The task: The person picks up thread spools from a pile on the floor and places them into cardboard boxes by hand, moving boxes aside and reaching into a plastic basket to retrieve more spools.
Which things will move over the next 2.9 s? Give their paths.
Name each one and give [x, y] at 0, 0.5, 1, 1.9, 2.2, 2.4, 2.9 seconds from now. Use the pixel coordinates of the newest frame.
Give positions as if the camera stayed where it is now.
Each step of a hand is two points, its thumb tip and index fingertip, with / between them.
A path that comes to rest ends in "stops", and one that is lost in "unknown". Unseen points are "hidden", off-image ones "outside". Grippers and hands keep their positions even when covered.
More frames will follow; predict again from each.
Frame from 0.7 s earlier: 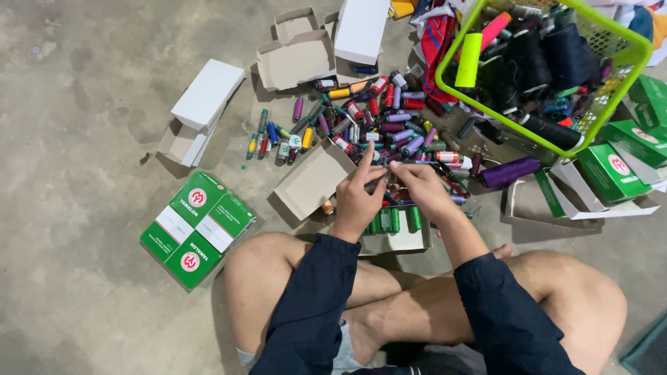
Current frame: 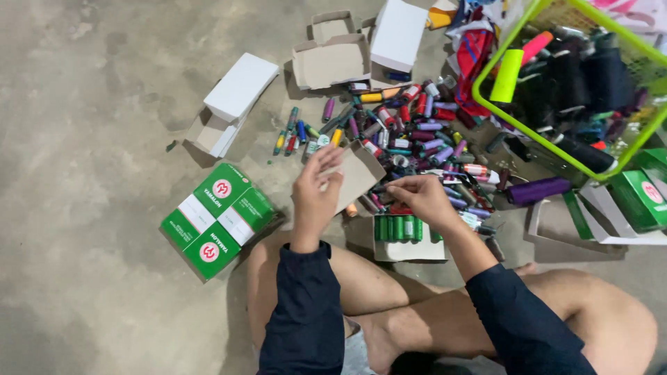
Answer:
small green thread spool: [384, 189] [339, 171] [297, 154] hidden hidden hidden [396, 271]
left hand: [336, 171]/[330, 144] [210, 177]/[212, 167] [219, 169]/[223, 158] [238, 154]/[242, 146] [397, 191]/[398, 179] [477, 285]/[472, 272] outside
right hand: [389, 189]/[385, 185] [261, 156]/[270, 135] [296, 156]/[297, 145] [299, 192]/[297, 155] [367, 225]/[372, 214] [389, 243]/[390, 229] [396, 279]/[390, 265]

